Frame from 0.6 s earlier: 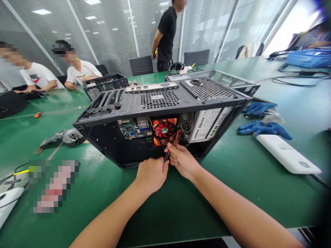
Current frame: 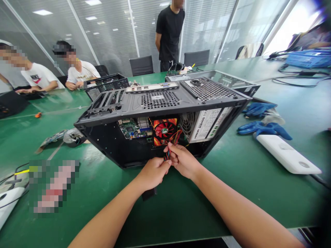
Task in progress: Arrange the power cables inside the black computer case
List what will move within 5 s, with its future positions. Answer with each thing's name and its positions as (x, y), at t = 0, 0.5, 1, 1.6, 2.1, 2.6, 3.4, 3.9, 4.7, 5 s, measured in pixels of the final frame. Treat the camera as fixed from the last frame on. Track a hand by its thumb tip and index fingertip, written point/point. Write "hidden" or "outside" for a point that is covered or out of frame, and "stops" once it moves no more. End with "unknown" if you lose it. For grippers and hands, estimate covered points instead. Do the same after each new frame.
left hand: (170, 161)/(165, 173) (166, 161)/(160, 165) (170, 160)/(167, 174) (165, 162)/(161, 166) (169, 162)/(166, 173) (167, 162)/(163, 169) (165, 162)/(161, 166) (168, 162)/(164, 171) (172, 161)/(169, 174) (167, 161)/(163, 170)

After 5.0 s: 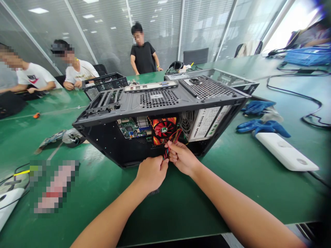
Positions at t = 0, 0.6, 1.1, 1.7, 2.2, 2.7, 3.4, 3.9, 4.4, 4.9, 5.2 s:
left hand: (166, 160)/(162, 169) (168, 158)/(168, 172) (165, 160)/(160, 164) (168, 159)/(168, 171) (165, 160)/(162, 166) (169, 159)/(168, 171) (168, 160)/(167, 168) (166, 150)/(173, 159) (169, 155)/(167, 163) (173, 153)/(175, 159) (172, 155)/(172, 161)

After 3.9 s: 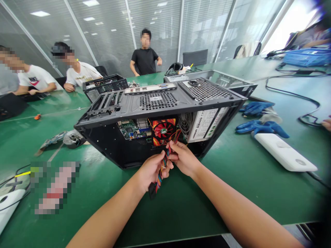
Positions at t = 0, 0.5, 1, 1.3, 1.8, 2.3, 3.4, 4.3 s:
multicolored power cable bundle: (165, 158) (169, 151) (170, 151) (171, 150) (170, 150) (170, 157) (169, 157) (169, 154)
left hand: (165, 151)/(172, 160) (169, 156)/(167, 164) (172, 154)/(174, 160) (171, 156)/(172, 162) (170, 156)/(169, 160) (170, 151)/(177, 155) (177, 152)/(173, 157) (175, 151)/(175, 158)

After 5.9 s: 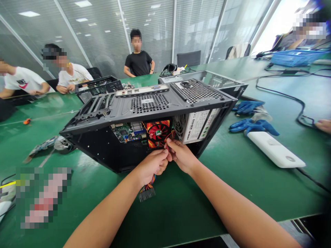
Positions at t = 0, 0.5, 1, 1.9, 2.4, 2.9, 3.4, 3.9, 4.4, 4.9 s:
left hand: (170, 150)/(169, 160) (167, 154)/(167, 160) (168, 151)/(167, 161) (168, 152)/(166, 162) (163, 154)/(160, 156) (167, 151)/(166, 162) (163, 153)/(160, 155) (167, 151)/(166, 162) (163, 154)/(160, 156) (167, 152)/(166, 163)

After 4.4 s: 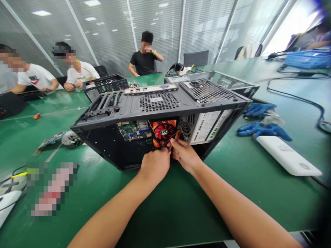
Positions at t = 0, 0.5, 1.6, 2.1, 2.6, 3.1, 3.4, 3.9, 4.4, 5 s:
left hand: (168, 154)/(164, 155) (172, 152)/(171, 163) (170, 155)/(168, 158) (173, 151)/(171, 162) (169, 154)/(167, 158) (173, 152)/(171, 163) (169, 154)/(167, 157) (174, 152)/(172, 163) (171, 153)/(171, 161) (170, 154)/(167, 156)

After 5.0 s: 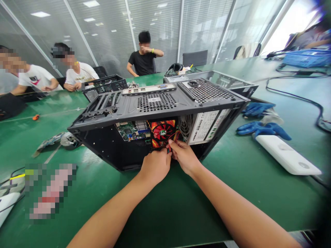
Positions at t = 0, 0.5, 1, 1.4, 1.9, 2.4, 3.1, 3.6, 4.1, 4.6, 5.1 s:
multicolored power cable bundle: (169, 148) (170, 148) (169, 148) (169, 148) (169, 148) (169, 148) (170, 148) (168, 148) (167, 153) (166, 159) (169, 148)
left hand: (169, 154)/(166, 156) (172, 152)/(172, 164) (167, 154)/(164, 156) (171, 152)/(171, 163) (171, 154)/(169, 161) (169, 155)/(166, 158) (171, 154)/(168, 161) (168, 154)/(164, 156) (171, 148)/(174, 160) (170, 151)/(175, 157) (173, 148)/(173, 158)

